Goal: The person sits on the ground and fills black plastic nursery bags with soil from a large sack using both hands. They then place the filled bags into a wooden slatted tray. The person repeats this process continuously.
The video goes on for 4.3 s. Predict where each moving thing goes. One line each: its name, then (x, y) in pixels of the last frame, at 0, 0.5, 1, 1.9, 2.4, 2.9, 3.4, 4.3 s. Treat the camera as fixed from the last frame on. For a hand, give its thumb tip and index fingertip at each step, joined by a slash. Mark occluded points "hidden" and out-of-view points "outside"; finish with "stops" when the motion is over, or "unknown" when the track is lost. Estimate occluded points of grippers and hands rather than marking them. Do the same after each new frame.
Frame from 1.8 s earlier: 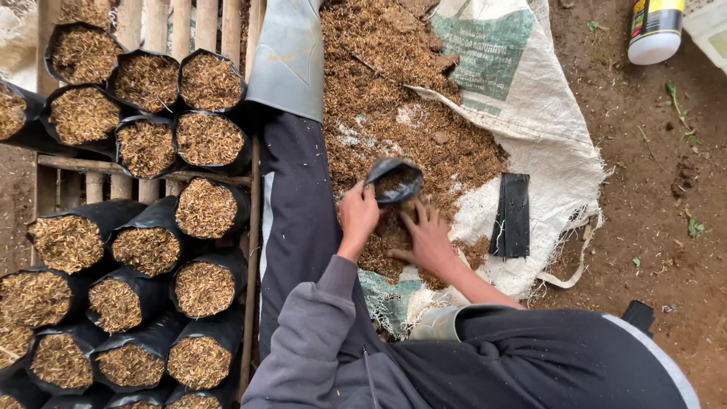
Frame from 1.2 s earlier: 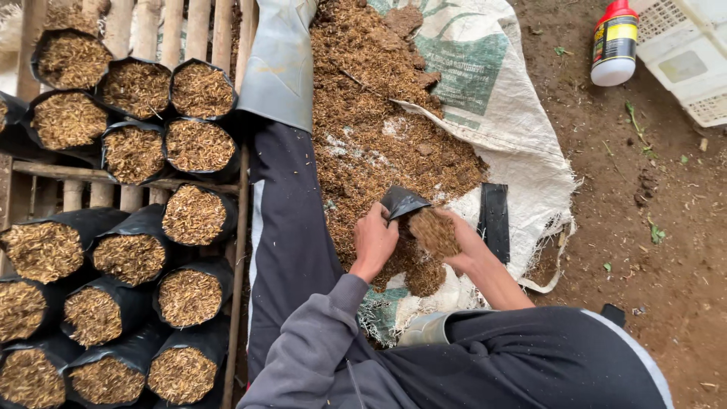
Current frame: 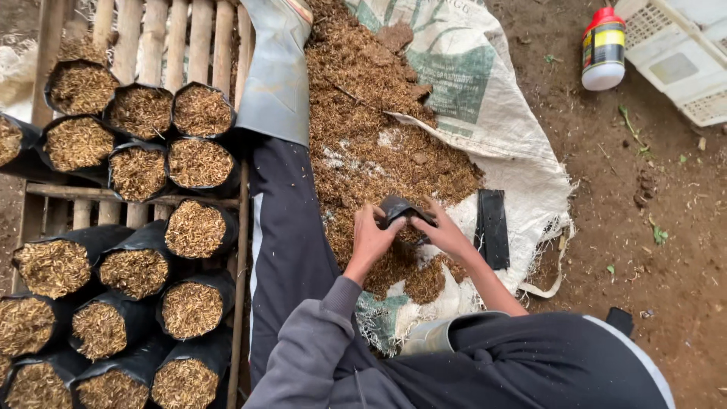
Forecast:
black plastic nursery bag: (404, 218) (401, 220) (403, 223) (402, 227) (403, 221) (386, 201) (402, 214) (410, 222)
left hand: (405, 223)/(383, 217) (396, 229)/(383, 207) (389, 225)/(378, 227) (404, 237)/(373, 212) (402, 223)/(379, 200) (365, 205)/(363, 203) (386, 222)/(379, 217) (388, 228)/(385, 226)
right hand: (412, 219)/(422, 197) (404, 228)/(403, 199) (418, 217)/(415, 208) (407, 233)/(409, 203) (403, 221)/(407, 201) (352, 283)/(370, 228) (399, 267)/(398, 261) (435, 226)/(428, 221)

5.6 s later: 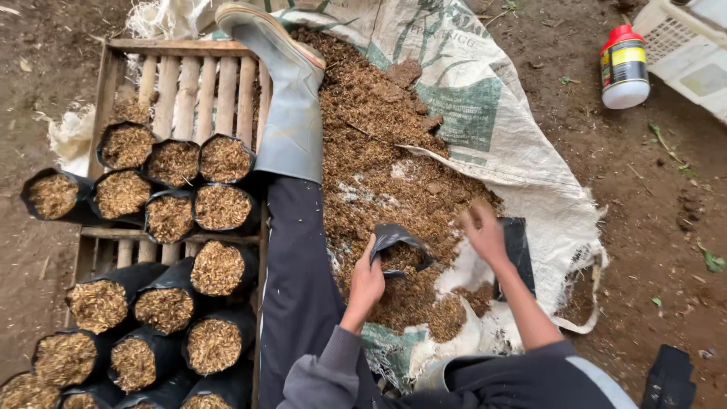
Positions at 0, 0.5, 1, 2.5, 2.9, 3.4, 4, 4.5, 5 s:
black plastic nursery bag: (399, 250) (375, 243) (371, 253) (425, 249) (423, 252) (421, 258) (421, 254) (424, 255) (427, 257)
left hand: (377, 262)/(375, 238) (357, 256)/(352, 239) (349, 272)/(345, 250) (409, 259)/(405, 261) (406, 263)/(403, 258) (424, 270)/(396, 238) (409, 265)/(397, 233) (408, 257)/(398, 239) (415, 262)/(402, 247)
right hand: (460, 211)/(468, 201) (384, 182)/(383, 164) (347, 209)/(338, 196) (447, 248)/(462, 241) (451, 270)/(447, 250) (427, 262)/(430, 233) (424, 263)/(425, 236) (409, 307)/(404, 296) (391, 316)/(379, 307)

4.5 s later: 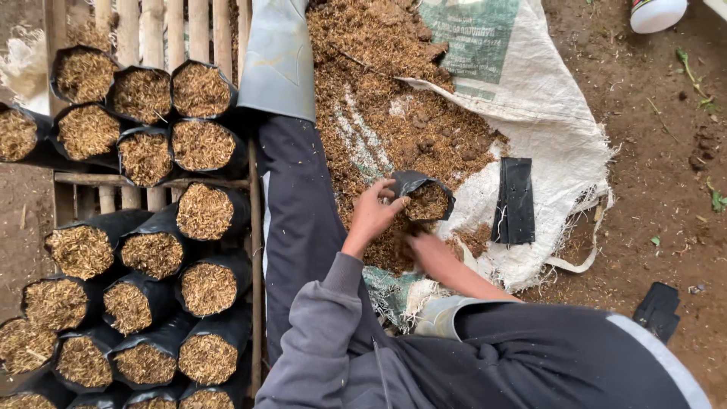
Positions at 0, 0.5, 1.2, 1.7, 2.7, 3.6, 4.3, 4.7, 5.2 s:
black plastic nursery bag: (423, 199) (426, 201) (424, 202) (425, 208) (426, 208) (426, 208) (437, 195) (422, 199) (426, 195)
left hand: (406, 200)/(395, 182) (414, 206)/(400, 190) (407, 209)/(400, 206) (418, 210)/(401, 198) (376, 180)/(348, 173) (350, 176)/(321, 162) (443, 197)/(419, 168) (417, 211)/(406, 174) (417, 203)/(408, 167)
right hand: (406, 252)/(401, 242) (387, 261)/(376, 252) (436, 205)/(424, 188) (428, 217)/(445, 198) (393, 284)/(391, 279) (407, 275)/(410, 280) (449, 192)/(453, 172) (428, 204)/(438, 173) (427, 205)/(439, 181)

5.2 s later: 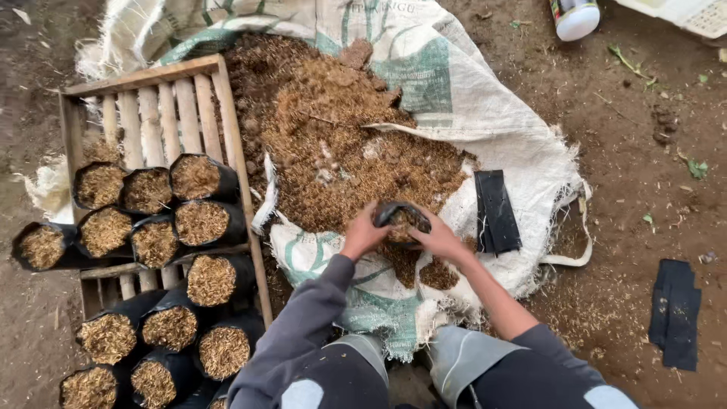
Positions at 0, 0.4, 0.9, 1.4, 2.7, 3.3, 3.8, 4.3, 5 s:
left hand: (397, 233)/(382, 202) (380, 251)/(381, 260) (387, 232)/(371, 229) (374, 229)/(378, 234) (389, 229)/(391, 240) (383, 224)/(387, 232) (384, 227)/(382, 232) (396, 228)/(396, 222) (412, 235)/(381, 209)
right hand: (401, 235)/(409, 209) (435, 271)/(454, 293) (456, 261)/(476, 279) (446, 256)/(459, 244) (430, 212)/(419, 212) (427, 232)/(426, 244) (435, 231)/(432, 238) (431, 218)/(426, 213) (407, 226)/(412, 207)

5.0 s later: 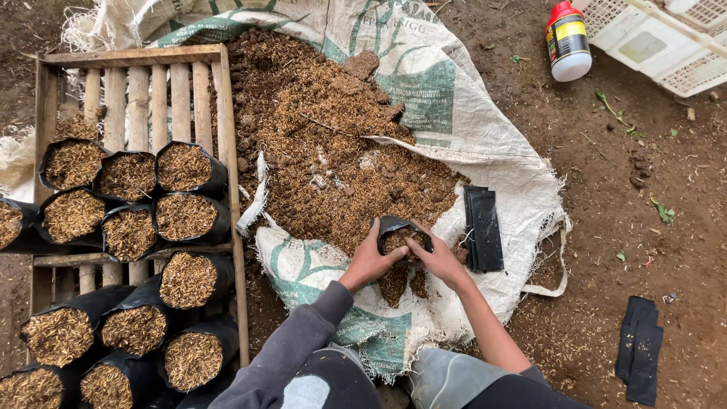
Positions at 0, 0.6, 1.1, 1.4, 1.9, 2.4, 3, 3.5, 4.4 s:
black plastic nursery bag: (403, 240) (400, 238) (399, 245) (397, 236) (400, 232) (397, 238) (387, 232) stops
left hand: (409, 249)/(378, 220) (390, 251)/(383, 221) (398, 260)/(380, 222) (397, 242)/(385, 220) (396, 230)/(385, 210) (396, 239)/(384, 224) (381, 253)/(380, 265) (384, 247)/(362, 245) (377, 239)/(379, 250)
right hand: (405, 240)/(410, 221) (397, 255)/(403, 222) (406, 260)/(404, 227) (396, 240)/(405, 219) (404, 225)/(408, 205) (400, 233)/(403, 222) (381, 253)/(399, 219) (392, 254)/(407, 219) (380, 252)/(406, 227)

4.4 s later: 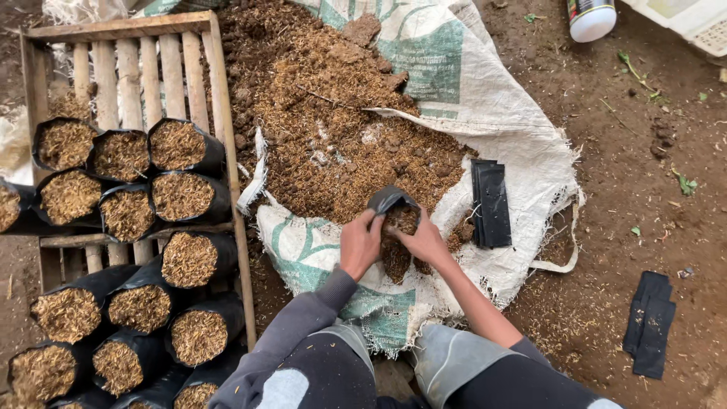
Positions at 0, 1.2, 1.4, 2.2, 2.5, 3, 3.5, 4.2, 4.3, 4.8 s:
black plastic nursery bag: (395, 212) (378, 196) (379, 198) (391, 204) (390, 208) (384, 207) (388, 207) (394, 207) (399, 215) (402, 230)
left hand: (381, 219)/(383, 230) (360, 206)/(366, 205) (363, 210)/(366, 206) (368, 212)/(376, 219) (364, 214)/(374, 226) (360, 211)/(371, 224) (369, 208)/(378, 219) (375, 212)/(377, 207) (380, 215)/(383, 231) (403, 234)/(378, 221)
right hand: (383, 232)/(411, 206) (397, 263)/(399, 246) (404, 213)/(405, 189) (409, 230)/(401, 226) (425, 217)/(416, 197) (365, 258)/(371, 242) (381, 231)/(393, 237) (393, 209)/(408, 195) (408, 208)/(421, 204) (401, 234)/(420, 216)

